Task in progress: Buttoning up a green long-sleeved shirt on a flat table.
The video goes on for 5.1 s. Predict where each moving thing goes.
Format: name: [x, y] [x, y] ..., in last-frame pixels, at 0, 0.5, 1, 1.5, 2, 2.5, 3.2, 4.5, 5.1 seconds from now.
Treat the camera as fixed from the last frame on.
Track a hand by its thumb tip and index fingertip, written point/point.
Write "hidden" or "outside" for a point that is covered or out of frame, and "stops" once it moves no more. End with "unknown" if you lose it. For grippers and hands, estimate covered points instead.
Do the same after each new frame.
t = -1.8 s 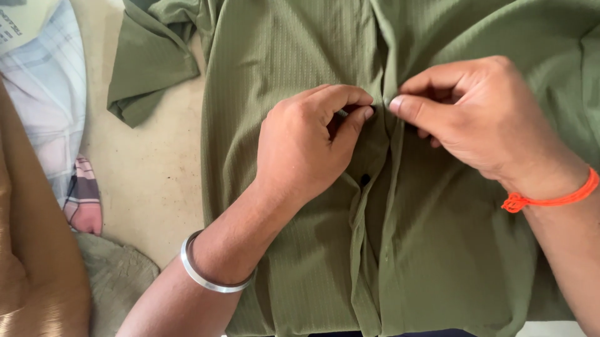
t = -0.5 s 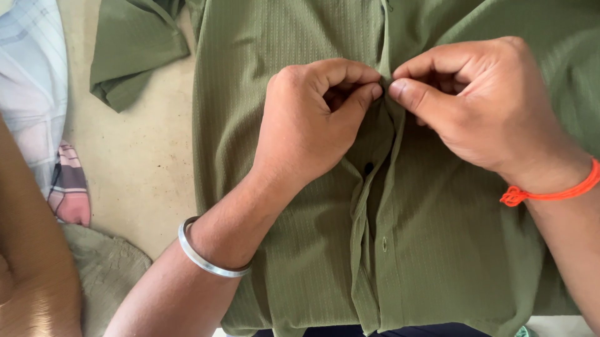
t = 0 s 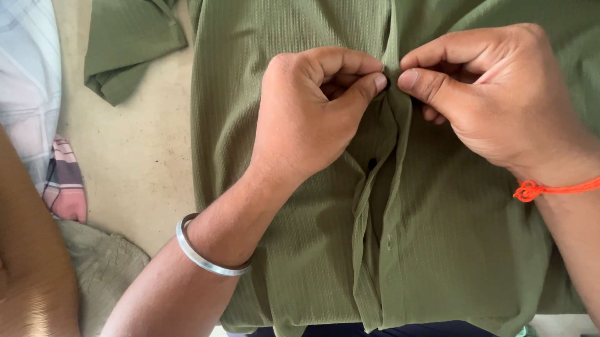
green button-up shirt: [396, 136] [396, 133] [396, 131] [397, 131] [400, 126] [398, 128] [381, 129] [382, 128] [387, 128]
left hand: [380, 75]/[380, 68] [376, 72]/[376, 65] [377, 65]/[377, 61] [378, 65]/[375, 59] [381, 63]/[379, 55] [383, 64]/[380, 55] [373, 61]/[372, 43] [360, 68]/[354, 61] [369, 71]/[383, 50]
right hand: [404, 74]/[399, 73] [408, 71]/[404, 69] [414, 73]/[408, 73] [406, 75]/[408, 74] [418, 63]/[419, 56] [411, 67]/[411, 66] [396, 95]/[380, 78] [404, 78]/[405, 69] [421, 84]/[413, 69]

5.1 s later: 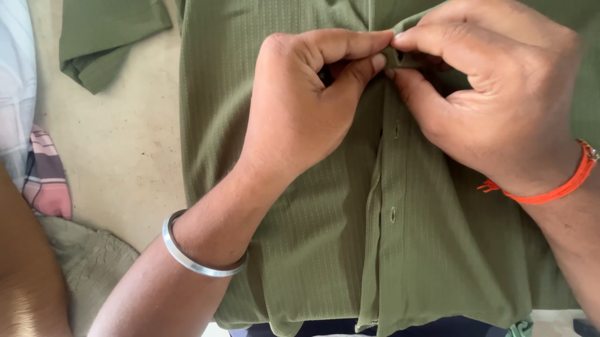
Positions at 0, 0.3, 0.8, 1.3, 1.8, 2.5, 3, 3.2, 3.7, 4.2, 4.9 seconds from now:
green button-up shirt: [392, 117] [393, 119] [399, 123] [402, 121] [398, 111] [386, 126] [387, 115] [388, 111] [390, 98] [411, 121] [402, 111]
left hand: [374, 54]/[391, 31] [376, 62]/[383, 42] [388, 79]/[371, 89] [387, 82]/[402, 56] [367, 101]/outside [308, 108]/[252, 28] [314, 84]/outside [386, 301]/[346, 203] [338, 322]/[356, 279] [421, 332]/[395, 288] [256, 333]/[269, 304]
right hand: [429, 70]/[422, 53] [435, 73]/[419, 52] [440, 76]/[429, 67] [439, 72]/[432, 71] [389, 153]/[442, 144] [428, 78]/outside unknown

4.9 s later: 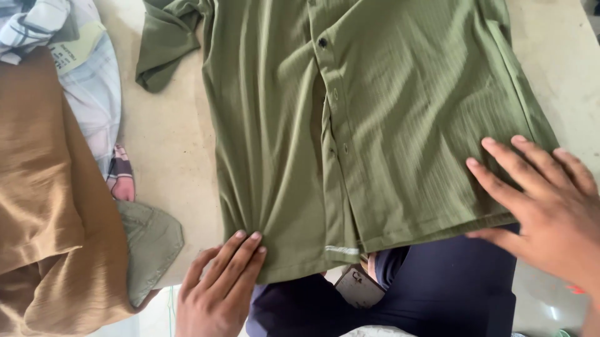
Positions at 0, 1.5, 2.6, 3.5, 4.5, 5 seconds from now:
green button-up shirt: [347, 103] [348, 101] [328, 76] [331, 96] [337, 96] [336, 92]
left hand: [248, 269]/[259, 247] [363, 260]/[357, 236] [295, 111]/[301, 108] [320, 123]/[320, 124] [320, 114]/[321, 120] [318, 115]/[320, 121]
right hand: [470, 237]/[466, 171] [459, 228]/[461, 226] [324, 114]/[353, 116] [334, 124]/[347, 125] [346, 119]/[348, 116] [349, 120]/[352, 114]

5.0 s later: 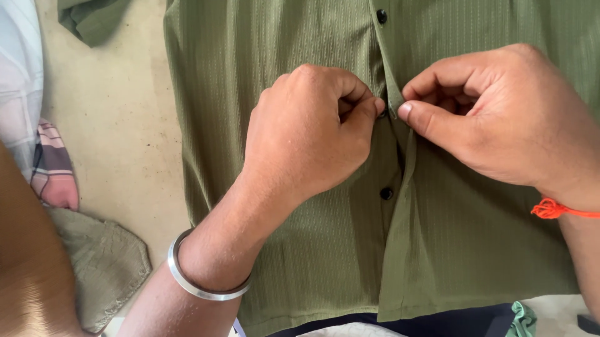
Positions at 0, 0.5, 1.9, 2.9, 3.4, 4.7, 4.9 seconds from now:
green button-up shirt: [398, 66] [401, 66] [390, 69] [389, 92] [389, 96] stops
left hand: [372, 103]/[369, 110] [366, 99]/[367, 107] [374, 99]/[372, 110] [334, 166]/[324, 168] [396, 196]/[377, 195] [382, 188]/[377, 200] [387, 191]/[381, 195]
right hand: [409, 111]/[410, 100] [408, 111]/[407, 98] [398, 114]/[405, 97] [387, 204]/[417, 189] [421, 198]/[427, 205] [408, 209]/[423, 213] [410, 207]/[426, 207]

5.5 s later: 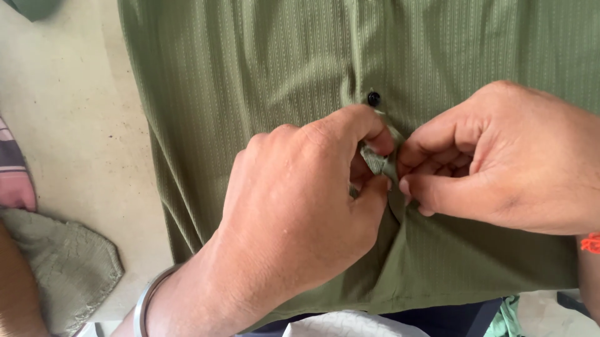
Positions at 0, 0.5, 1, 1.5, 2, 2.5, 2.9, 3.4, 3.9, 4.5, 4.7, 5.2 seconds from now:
green button-up shirt: [375, 77] [369, 75] [366, 74] [366, 73] [368, 79] [363, 83] [364, 85] [372, 79] [373, 83] [356, 88] [355, 87] [381, 92]
left hand: [372, 179]/[380, 152] [363, 176]/[369, 147] [357, 174]/[378, 141] [382, 179]/[383, 149] [369, 180]/[350, 176] [370, 181]/[374, 173] [368, 181]/[369, 174] [378, 172]/[376, 159] [368, 235]/[339, 214] [313, 310]/[331, 262] [310, 333]/[325, 280] [334, 333]/[335, 313]
right hand: [412, 194]/[402, 183] [379, 197]/[390, 185] [384, 193]/[395, 174] [392, 192]/[400, 182] [390, 193]/[413, 185] [403, 193]/[402, 187] [398, 188]/[407, 188] [395, 178]/[412, 169] [398, 187]/[401, 176] [389, 121]/[393, 78] [394, 178]/[398, 104] [436, 302]/[433, 292]

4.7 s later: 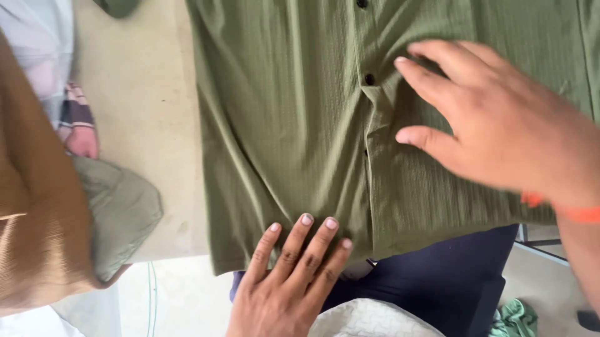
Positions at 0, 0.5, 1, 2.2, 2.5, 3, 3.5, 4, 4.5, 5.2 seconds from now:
green button-up shirt: [371, 70] [391, 69] [396, 64] [391, 68] stops
left hand: [325, 281]/[340, 235] [346, 281]/[347, 265] [350, 174]/[362, 142] [378, 152]/[373, 151] [372, 147]/[367, 152] [369, 146]/[364, 151] [367, 145]/[360, 150] [366, 137]/[360, 143] [372, 139]/[367, 144] [368, 143]/[364, 139]
right hand: [401, 141]/[404, 78] [439, 255]/[435, 242] [368, 164]/[393, 153] [398, 143]/[397, 151] [396, 145]/[393, 147] [393, 150]/[389, 146] [392, 151]/[391, 143] [405, 156]/[392, 139] [388, 153]/[390, 139] [391, 147]/[393, 132]

